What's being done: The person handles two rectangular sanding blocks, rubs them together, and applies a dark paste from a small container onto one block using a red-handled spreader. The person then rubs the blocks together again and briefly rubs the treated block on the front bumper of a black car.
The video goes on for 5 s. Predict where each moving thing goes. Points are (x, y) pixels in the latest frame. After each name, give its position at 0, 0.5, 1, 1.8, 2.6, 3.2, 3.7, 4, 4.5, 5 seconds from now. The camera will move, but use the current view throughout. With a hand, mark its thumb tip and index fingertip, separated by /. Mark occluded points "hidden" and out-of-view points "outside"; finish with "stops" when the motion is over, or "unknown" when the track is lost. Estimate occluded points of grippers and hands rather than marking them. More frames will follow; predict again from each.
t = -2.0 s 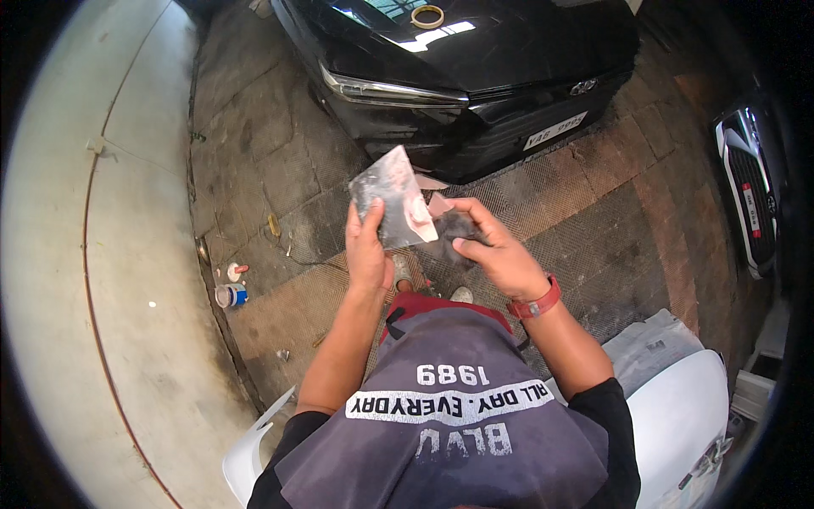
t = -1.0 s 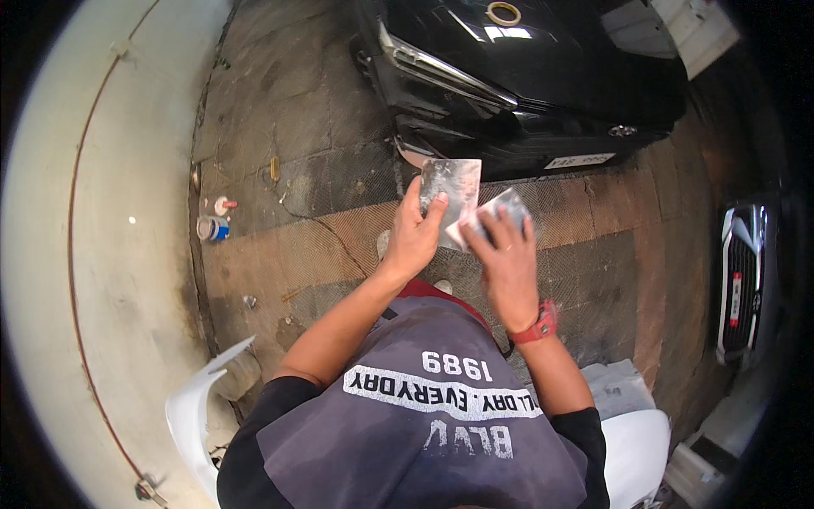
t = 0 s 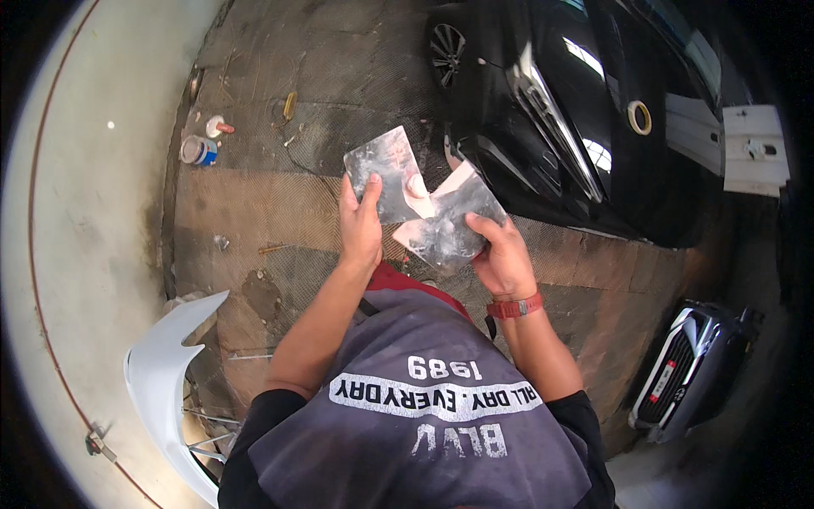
metal putty plate with pink filler blob: (388, 176) (326, 131) (323, 107) (355, 203) (383, 192) stops
thin metal putty spreader: (450, 219) (371, 139) (371, 91) (418, 73) (450, 139) stops
left hand: (372, 173)/(371, 158) (317, 131)/(320, 129) (311, 105)/(309, 98) (345, 203)/(344, 208) (373, 193)/(378, 194) stops
right hand: (467, 216)/(460, 187) (378, 171)/(344, 157) (399, 119)/(361, 98) (422, 74)/(403, 67) (456, 141)/(456, 149) (455, 137)/(455, 144) (460, 137)/(460, 148) (458, 140)/(458, 147) (459, 143)/(460, 150) (457, 134)/(456, 142)

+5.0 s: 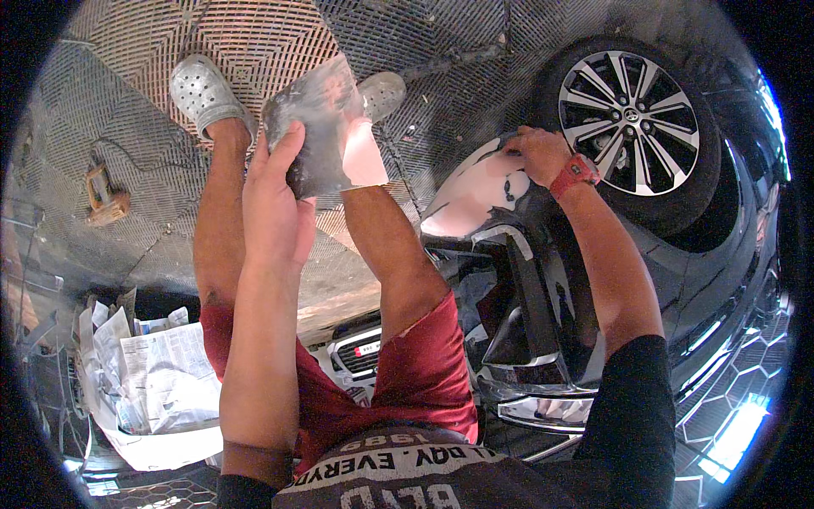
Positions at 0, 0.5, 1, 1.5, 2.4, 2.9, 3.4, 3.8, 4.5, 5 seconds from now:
thin metal putty spreader: (514, 141) (540, 161) (505, 141) (534, 169) (544, 161) (515, 140) (540, 173) (525, 138) (547, 143) (517, 144)
left hand: (291, 124)/(294, 109) (292, 125)/(296, 111) (297, 119)/(302, 106) (297, 119)/(300, 107) (306, 121)/(308, 105) stops
right hand: (524, 154)/(506, 150) (543, 178)/(517, 173) (502, 158)/(495, 155) (532, 185)/(509, 181) (545, 178)/(525, 171) (523, 153)/(513, 151) (541, 185)/(521, 182) (537, 152)/(521, 148) (557, 160)/(535, 153) (530, 161)/(515, 158)

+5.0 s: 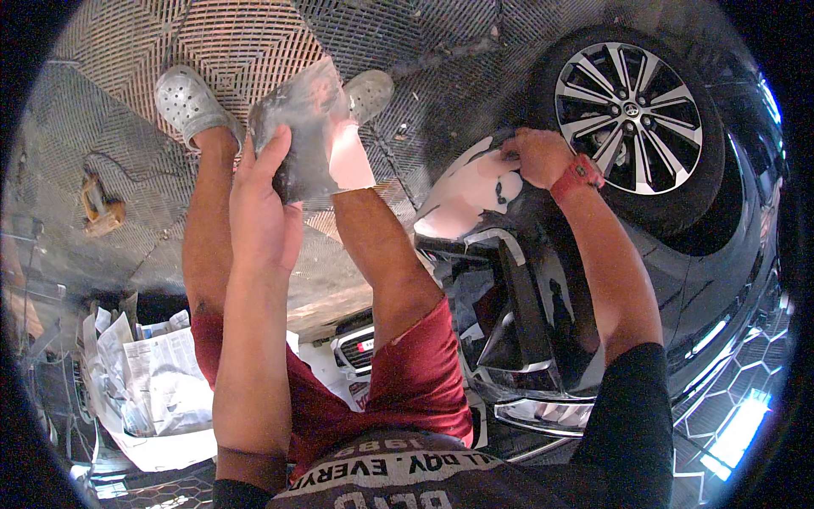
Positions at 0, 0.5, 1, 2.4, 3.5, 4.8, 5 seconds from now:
metal putty plate with pink filler blob: (310, 134) (307, 130) (306, 130) (337, 137) (307, 135) (308, 128) (305, 124)
thin metal putty spreader: (511, 141) (538, 173) (513, 140) (466, 180) (547, 186) (536, 185) (523, 184)
left hand: (281, 129)/(276, 107) (274, 123)/(274, 102) (273, 122)/(273, 101) (332, 134)/(315, 111) (278, 132)/(272, 111) (277, 124)/(274, 104) (276, 122)/(274, 100)
right hand: (525, 159)/(509, 156) (542, 189)/(520, 179) (522, 153)/(508, 152) (458, 210)/(415, 170) (549, 203)/(517, 190) (522, 205)/(498, 190) (512, 204)/(490, 190)

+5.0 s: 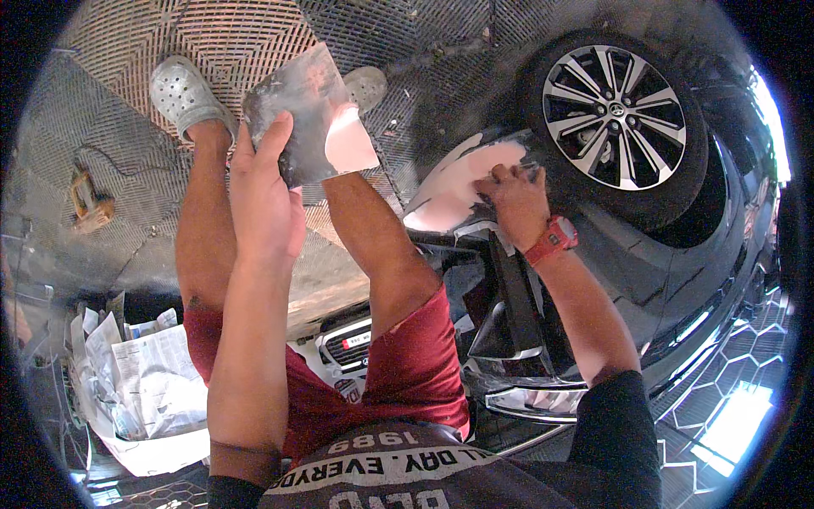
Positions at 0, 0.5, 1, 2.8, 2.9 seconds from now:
metal putty plate with pink filler blob: (310, 118) (308, 121) (306, 121) (323, 124) (324, 127)
thin metal putty spreader: (511, 179) (530, 199) (517, 203) (514, 181) (513, 183)
left hand: (284, 114)/(278, 94) (281, 117)/(274, 97) (279, 115)/(277, 97) (301, 120)/(283, 96) (302, 122)/(284, 97)
right hand: (500, 199)/(480, 185) (524, 218)/(496, 206) (510, 218)/(487, 201) (503, 199)/(481, 184) (501, 201)/(479, 185)

